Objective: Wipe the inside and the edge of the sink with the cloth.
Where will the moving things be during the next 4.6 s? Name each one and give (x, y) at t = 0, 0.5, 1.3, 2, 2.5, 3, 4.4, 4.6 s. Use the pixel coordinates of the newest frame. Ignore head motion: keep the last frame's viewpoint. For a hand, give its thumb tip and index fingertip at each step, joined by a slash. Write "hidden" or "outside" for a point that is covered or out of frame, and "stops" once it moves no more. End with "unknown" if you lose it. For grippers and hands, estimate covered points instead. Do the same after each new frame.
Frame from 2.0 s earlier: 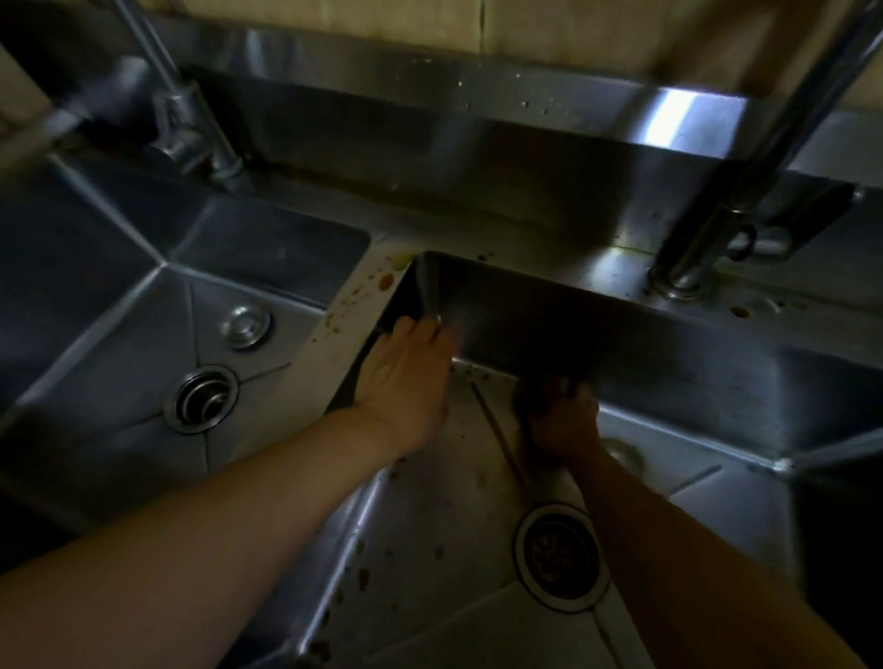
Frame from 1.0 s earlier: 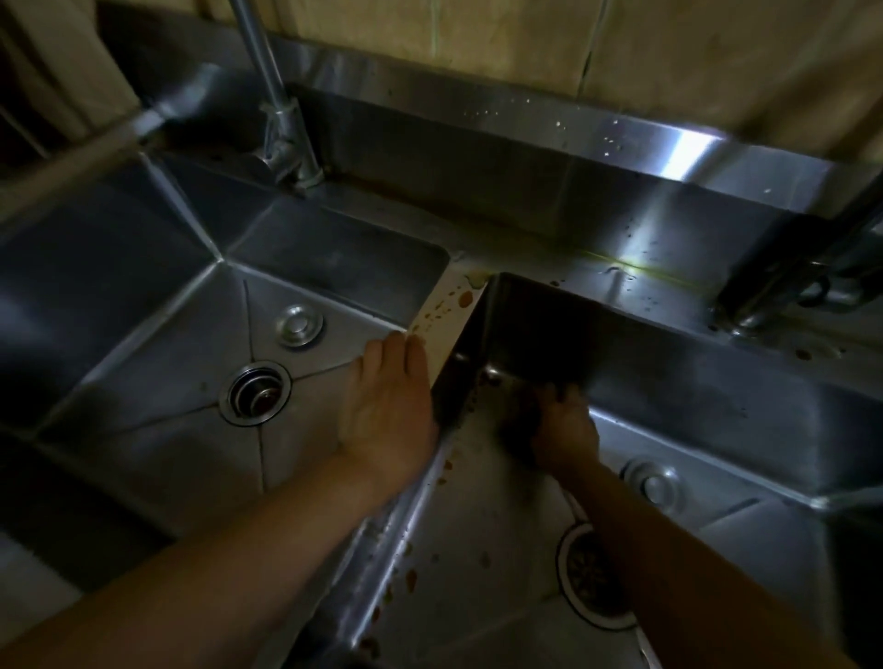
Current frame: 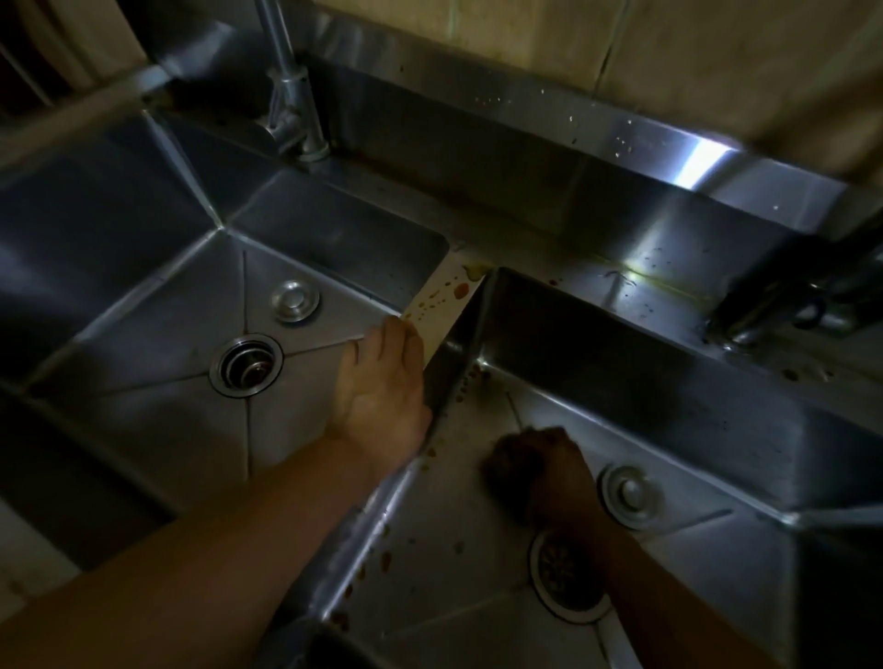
grey cleaning cloth: (513, 466) (472, 391) (491, 521) (520, 549) (388, 527) (507, 557) (517, 560) (470, 645)
left hand: (426, 393)/(404, 328) (426, 389)/(406, 321) (391, 442)/(366, 360) (370, 467)/(342, 389) (347, 511)/(305, 420) (345, 512)/(310, 425) (305, 549)/(280, 460) (354, 604)/(332, 495)
right hand: (506, 462)/(507, 454) (462, 403)/(464, 385) (489, 532)/(486, 498) (519, 559)/(514, 526) (385, 557)/(380, 516) (509, 563)/(507, 531) (518, 576)/(521, 539) outside/(466, 628)

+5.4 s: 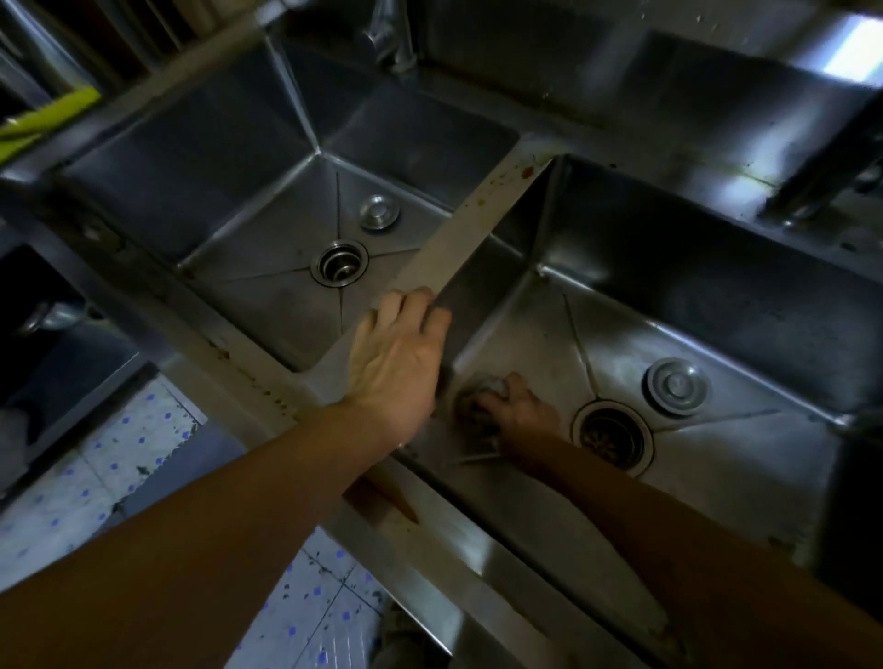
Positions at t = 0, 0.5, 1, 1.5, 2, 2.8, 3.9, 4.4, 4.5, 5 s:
grey cleaning cloth: (479, 407) (472, 420) (581, 429) (669, 440) (731, 473) (825, 505) (658, 476) (744, 529) (750, 546) (650, 482)
left hand: (430, 366)/(447, 296) (415, 337)/(421, 286) (422, 360)/(435, 286) (616, 445)/(641, 370) (719, 452)/(755, 431) (816, 498)/(840, 496) (651, 483)/(668, 490) (819, 589)/(825, 572) (773, 587)/(811, 577) (646, 488)/(674, 486)
right hand: (486, 424)/(475, 389) (472, 426)/(479, 397) (591, 447)/(586, 421) (672, 451)/(718, 405) (727, 484)/(776, 452) outside outside outside outside outside

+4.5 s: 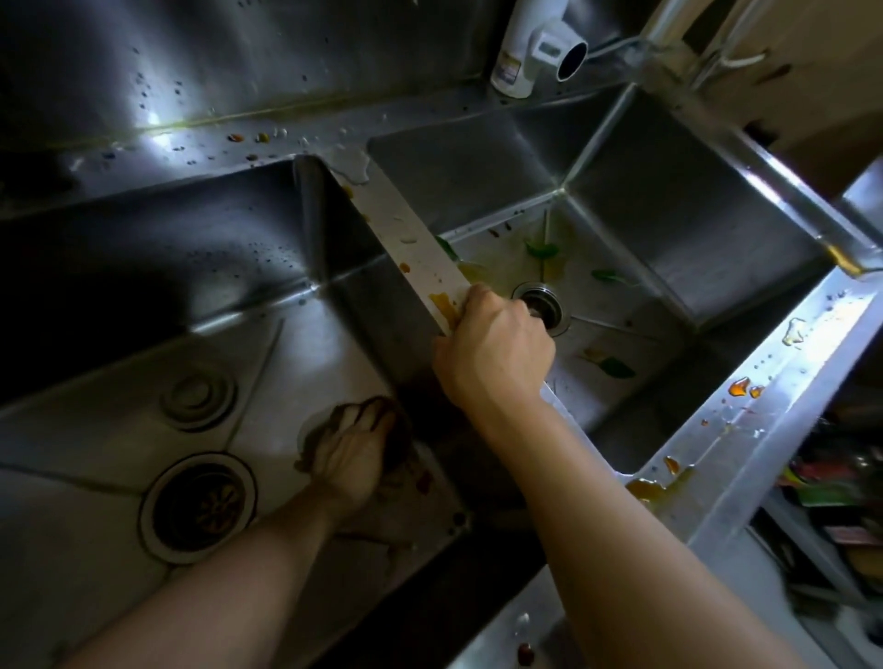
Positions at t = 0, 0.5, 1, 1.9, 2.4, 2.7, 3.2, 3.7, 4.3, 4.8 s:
grey cleaning cloth: (362, 430) (265, 491) (387, 474) (356, 504) (337, 522) (249, 542) (328, 583) (245, 535) (213, 592) (180, 535)
left hand: (394, 435)/(399, 400) (266, 502)/(284, 465) (421, 460)/(424, 445) unknown
right hand: (447, 333)/(474, 301) (433, 344)/(467, 307) (480, 403)/(524, 381) (478, 396)/(521, 377) (478, 396)/(523, 376) (475, 400)/(529, 378) (480, 395)/(521, 372) (480, 398)/(529, 378) (482, 397)/(533, 381) (481, 401)/(522, 384)

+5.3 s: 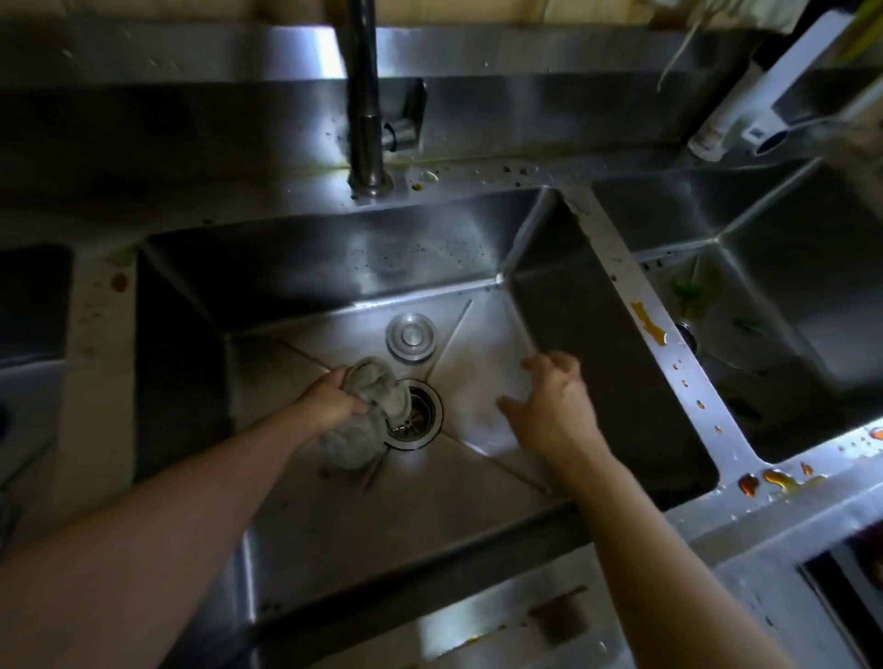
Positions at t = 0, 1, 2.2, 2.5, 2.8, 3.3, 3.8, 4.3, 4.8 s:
grey cleaning cloth: (364, 411) (418, 403) (423, 406) (428, 397) (416, 407) (420, 400) (420, 403) (418, 409) (415, 402)
left hand: (367, 408)/(366, 377) (416, 382)/(412, 356) (386, 364)/(424, 383) (419, 372)/(433, 374) (391, 375)/(411, 384) (402, 380)/(412, 380) (399, 373)/(406, 381) (393, 379)/(401, 391) (391, 398)/(411, 393)
right hand: (497, 399)/(520, 358) (460, 383)/(447, 372) (463, 434)/(455, 409) (441, 378)/(449, 371) (420, 377)/(405, 348) (416, 365)/(423, 380) (412, 376)/(401, 388) (411, 386)/(405, 399) (406, 384)/(401, 349)

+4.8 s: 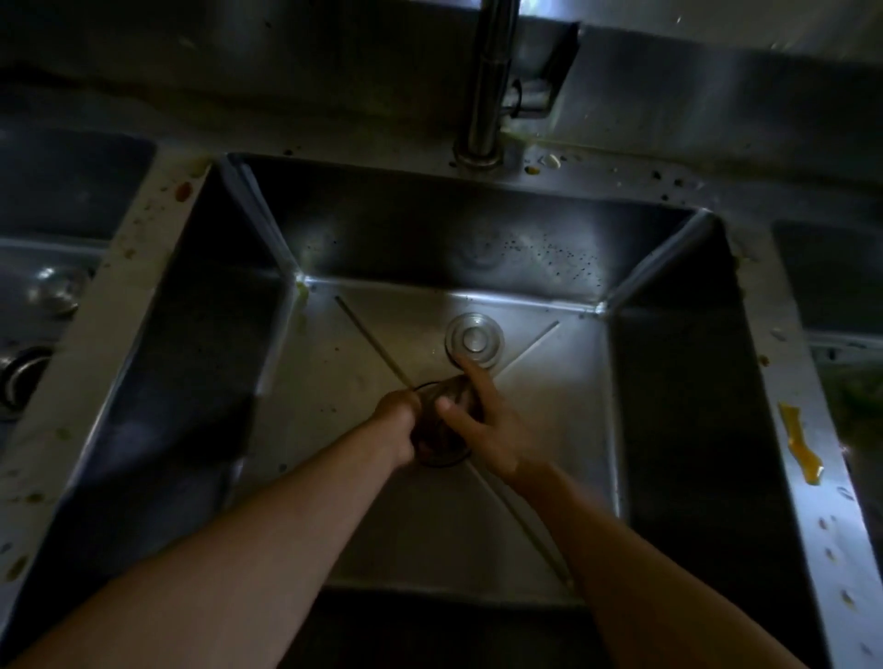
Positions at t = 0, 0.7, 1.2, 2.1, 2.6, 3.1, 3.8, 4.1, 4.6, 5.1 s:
grey cleaning cloth: (444, 418) (446, 419) (447, 423) (445, 410) (455, 417) (451, 419) (444, 413) (522, 410) (468, 395) (397, 338)
left hand: (422, 401)/(444, 405) (413, 375)/(422, 390) (430, 373)/(431, 392) (412, 372)/(419, 391) (432, 375)/(435, 395) (435, 371)/(436, 394) (423, 422)/(442, 422) (389, 408)/(400, 396) (359, 422)/(366, 380) (329, 441)/(311, 395)
right hand: (437, 396)/(448, 352) (448, 389)/(433, 398) (439, 395)/(429, 401) (450, 382)/(440, 397) (441, 403)/(435, 407) (446, 405)/(439, 406) (432, 415)/(444, 408) (513, 402)/(537, 408) (464, 397)/(469, 394) (401, 354)/(403, 314)

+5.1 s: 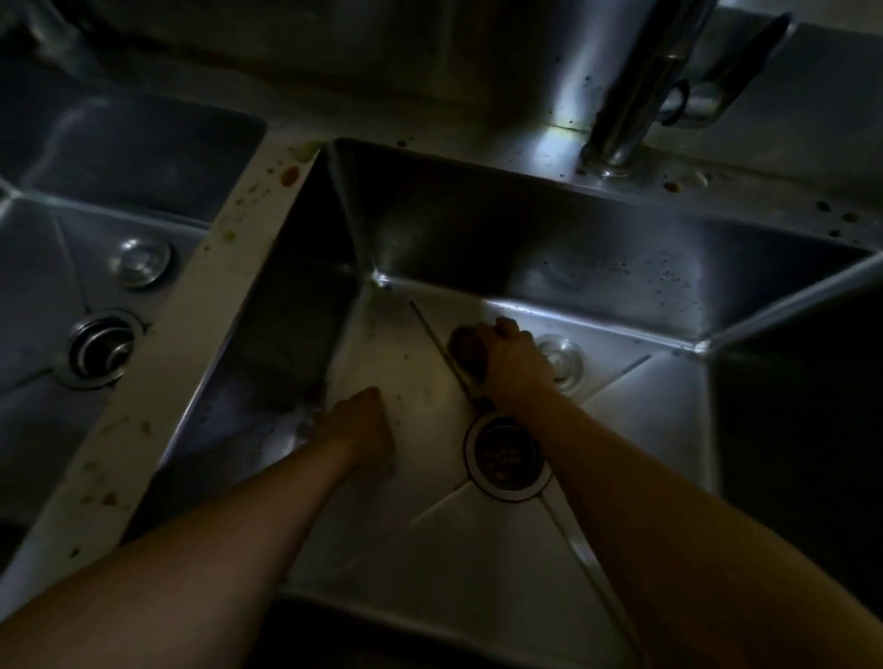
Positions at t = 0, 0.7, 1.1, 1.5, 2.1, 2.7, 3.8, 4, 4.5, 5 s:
grey cleaning cloth: (472, 353) (461, 416) (377, 318) (438, 429) (555, 439) outside hidden hidden outside outside
left hand: (391, 456)/(375, 402) (366, 428)/(363, 389) (355, 408)/(338, 370) (352, 416)/(345, 396) (423, 427)/(428, 396) (871, 559)/outside unknown
right hand: (476, 372)/(481, 328) (473, 418)/(477, 390) (400, 338)/(382, 300) (416, 440)/(408, 420) (567, 458)/(577, 432) outside unknown

